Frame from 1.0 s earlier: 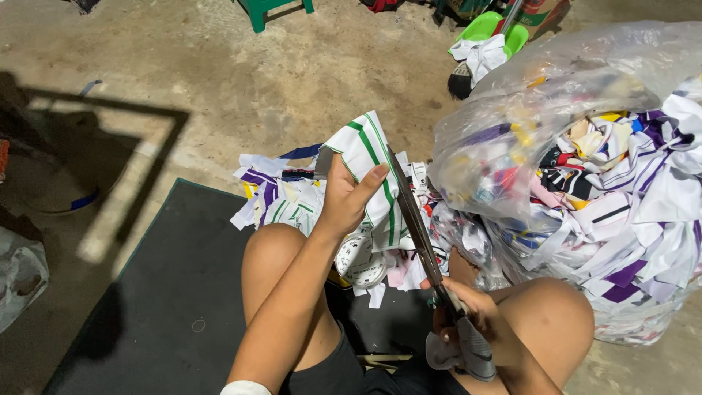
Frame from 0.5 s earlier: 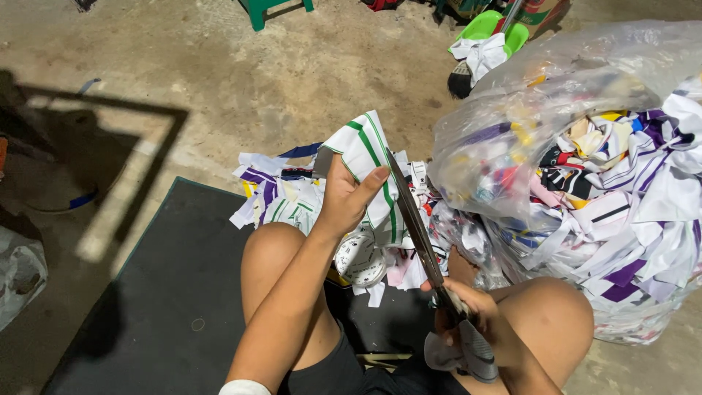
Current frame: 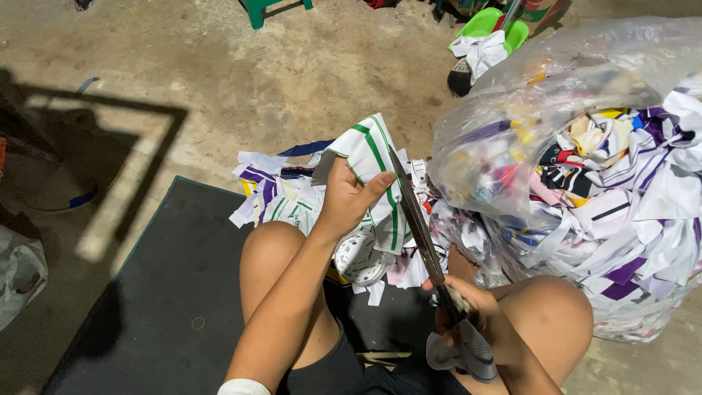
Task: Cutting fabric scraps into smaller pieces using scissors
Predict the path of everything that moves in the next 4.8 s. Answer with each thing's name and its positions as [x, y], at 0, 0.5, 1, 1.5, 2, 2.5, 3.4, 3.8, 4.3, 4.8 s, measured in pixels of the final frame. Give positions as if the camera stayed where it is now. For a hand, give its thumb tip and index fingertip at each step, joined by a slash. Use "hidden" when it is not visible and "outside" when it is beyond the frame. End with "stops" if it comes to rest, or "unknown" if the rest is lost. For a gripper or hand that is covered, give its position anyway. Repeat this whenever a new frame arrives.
large metal scissors with cloth-wrapped handles: [433, 272] [431, 273] [432, 274] [432, 273] [433, 274] [436, 275] [437, 272] [435, 272] [448, 262] [448, 215]
white fabric piece with green stripes: [374, 171] [372, 170] [371, 171] [371, 168] [372, 169] [375, 171] [375, 172] [375, 171] [344, 175] [361, 202]
left hand: [389, 173]/[372, 134] [390, 171]/[372, 132] [389, 172]/[368, 130] [389, 173]/[367, 129] [391, 176]/[371, 130] [397, 181]/[384, 141] [395, 183]/[377, 134] [397, 181]/[378, 135] [338, 129]/[343, 141] [356, 156]/[359, 166]
right hand: [440, 335]/[425, 291] [432, 333]/[423, 290] [441, 317]/[425, 297] [472, 316]/[426, 296] [434, 327]/[424, 297] [440, 335]/[425, 297] [469, 311]/[430, 296] [441, 337]/[425, 295] [451, 299]/[435, 272] [424, 243]/[449, 222]

